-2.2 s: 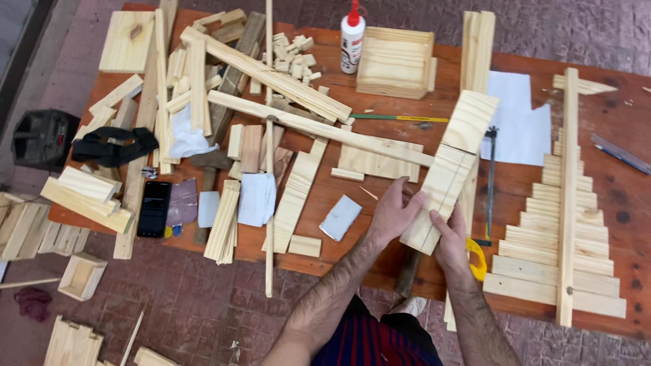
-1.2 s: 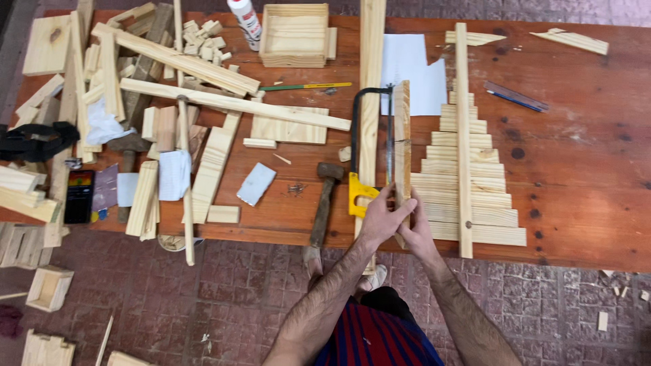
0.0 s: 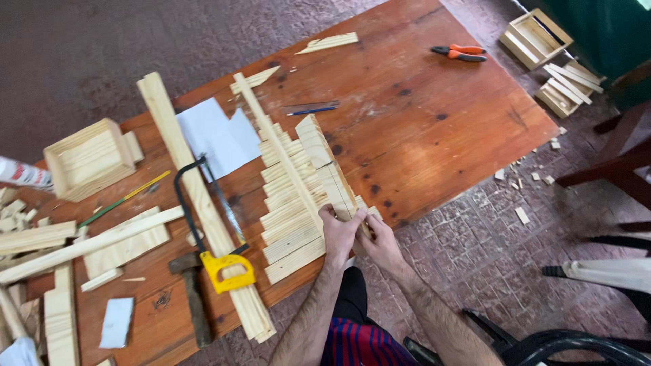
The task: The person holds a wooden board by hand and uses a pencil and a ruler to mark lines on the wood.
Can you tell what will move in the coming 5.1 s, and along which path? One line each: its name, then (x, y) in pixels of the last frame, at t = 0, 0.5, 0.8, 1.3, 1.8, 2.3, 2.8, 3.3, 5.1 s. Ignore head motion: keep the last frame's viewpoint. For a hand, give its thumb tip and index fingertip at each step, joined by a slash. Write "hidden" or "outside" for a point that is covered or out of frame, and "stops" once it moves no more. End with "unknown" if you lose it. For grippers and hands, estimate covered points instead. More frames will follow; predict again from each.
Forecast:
pine board with pencil lines: (329, 178) (371, 146) (371, 142) (366, 140) stops
orange-handled pliers: (459, 52) (459, 52) (459, 52) (459, 52) (456, 65) (398, 163) (327, 320) hidden hidden
left hand: (367, 209)/(335, 202) (397, 162)/(365, 160) (393, 161)/(364, 155) (389, 155)/(361, 151) (390, 162)/(364, 158) (410, 167)/(401, 166) (325, 320)/(328, 307) outside unknown
right hand: (356, 229)/(356, 214) (423, 176)/(422, 165) (451, 133)/(454, 124) (458, 71)/(464, 47) (456, 88)/(470, 64) (419, 175)/(406, 157) (372, 241)/(361, 237) (395, 180)/(391, 181) (474, 135)/(468, 136)

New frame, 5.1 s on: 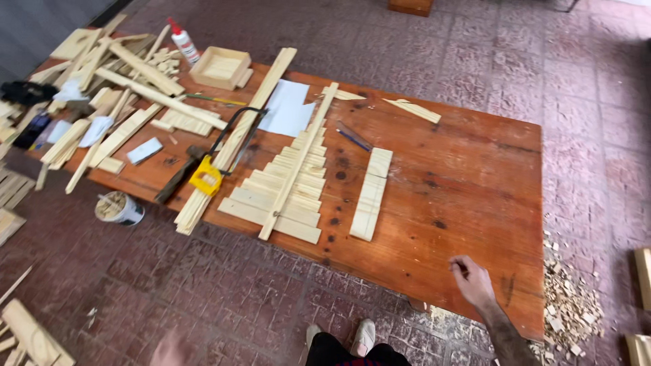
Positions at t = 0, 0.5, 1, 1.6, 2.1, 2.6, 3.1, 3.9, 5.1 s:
pine board with pencil lines: (371, 193) (371, 193) (374, 202) (374, 181) (391, 175) (393, 176) (388, 169) (361, 158) (394, 151)
right hand: (455, 264)/(451, 262) (430, 248)/(429, 243) (371, 221)/(382, 221) (384, 205)/(380, 201) (401, 196)/(399, 200) (407, 185)/(403, 185) (404, 183)/(397, 185) (399, 202)/(399, 190) (403, 140)/(401, 136)

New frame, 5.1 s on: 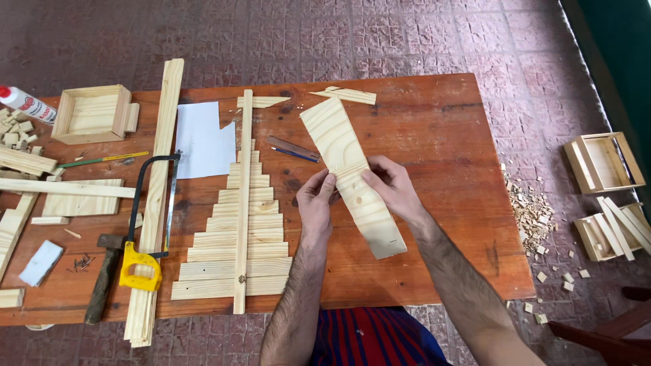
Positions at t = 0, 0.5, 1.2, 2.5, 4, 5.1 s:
pine board with pencil lines: (353, 179) (368, 171) (344, 170) (335, 167) (301, 209) (314, 198)
left hand: (332, 173)/(331, 168) (340, 182)/(336, 171) (337, 186)/(325, 169) (331, 189)/(319, 171) (254, 197)/(288, 182) (313, 200)/(297, 176)
right hand: (363, 173)/(358, 166) (367, 179)/(365, 171) (373, 185)/(367, 193) (351, 198)/(348, 197) (331, 244)/(337, 207) (353, 236)/(353, 202)

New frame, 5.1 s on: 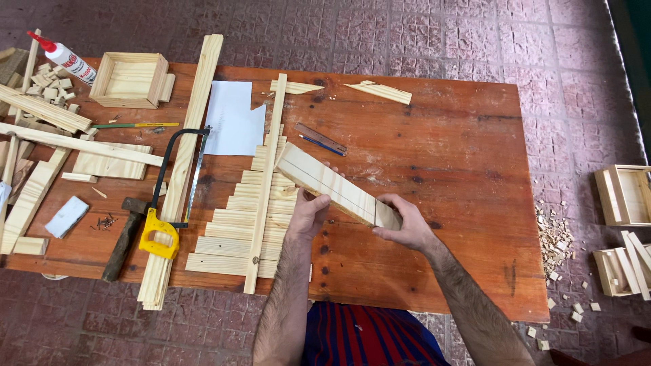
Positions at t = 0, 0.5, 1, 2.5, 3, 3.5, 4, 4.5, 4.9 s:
pine board with pencil lines: (339, 190) (332, 191) (325, 196) (321, 201) (323, 201) (324, 201) (326, 199) (347, 196) (349, 201)
left hand: (339, 192)/(325, 166) (359, 215)/(341, 175) (363, 227)/(356, 191) (372, 235)/(356, 197) (380, 224)/(367, 202) (382, 228)/(363, 211) (391, 221)/(366, 192) (316, 196)/(307, 184) (294, 193)/(296, 194)
right hand: (373, 234)/(377, 200) (372, 234)/(376, 197) (368, 237)/(374, 198) (367, 236)/(377, 197) (368, 234)/(374, 195) (370, 233)/(372, 194) (371, 231)/(376, 194) (384, 227)/(396, 196) (386, 231)/(395, 200)

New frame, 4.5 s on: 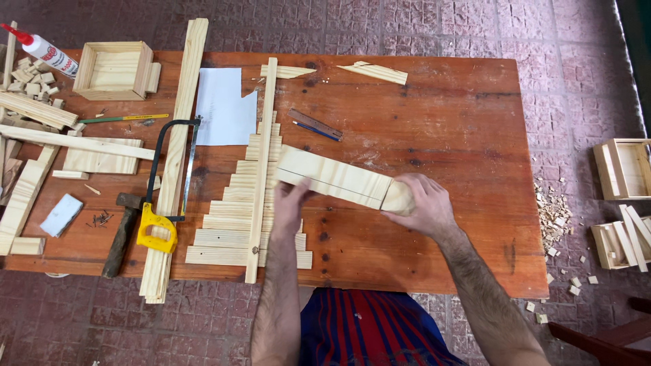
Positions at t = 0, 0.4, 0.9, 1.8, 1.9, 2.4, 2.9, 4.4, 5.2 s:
pine board with pencil lines: (346, 182) (348, 187) (350, 197) (348, 200) (350, 201) (351, 206) stops
left hand: (314, 184)/(305, 171) (291, 182)/(293, 182) (290, 190)/(290, 188) (284, 191)/(287, 189) (285, 191)/(288, 190) (287, 193)/(289, 193) (291, 195)/(292, 195) stops
right hand: (384, 212)/(395, 180) (386, 215)/(394, 184) (387, 226)/(395, 193) (386, 228)/(392, 197) (386, 228)/(393, 198) (387, 235)/(393, 205) stops

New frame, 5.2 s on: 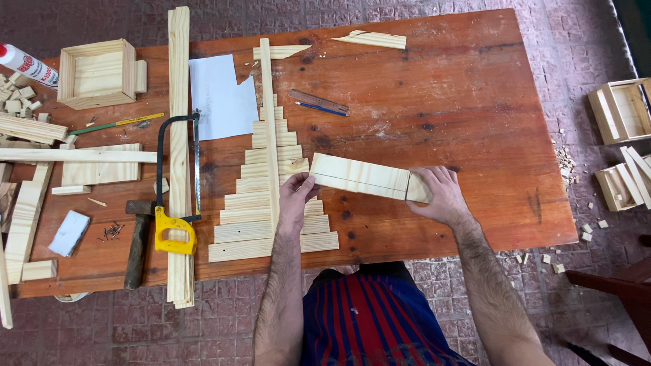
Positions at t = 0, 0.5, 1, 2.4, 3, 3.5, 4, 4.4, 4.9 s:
pine board with pencil lines: (371, 179) (372, 187) (374, 190) (371, 186) (391, 183) (417, 181) (427, 168) stops
left hand: (312, 178)/(310, 175) (314, 175)/(310, 178) (313, 174)/(304, 171) (322, 180)/(305, 159) (340, 189)/(328, 174) (361, 197)/(352, 184) (366, 202)/(351, 175) stops
right hand: (410, 205)/(412, 171) (409, 208)/(406, 185) (412, 210)/(407, 190) (406, 210)/(409, 172) (425, 201)/(429, 167) (438, 199)/(438, 168) (435, 181)/(435, 145) (433, 170)/(433, 138) (435, 167)/(431, 145)

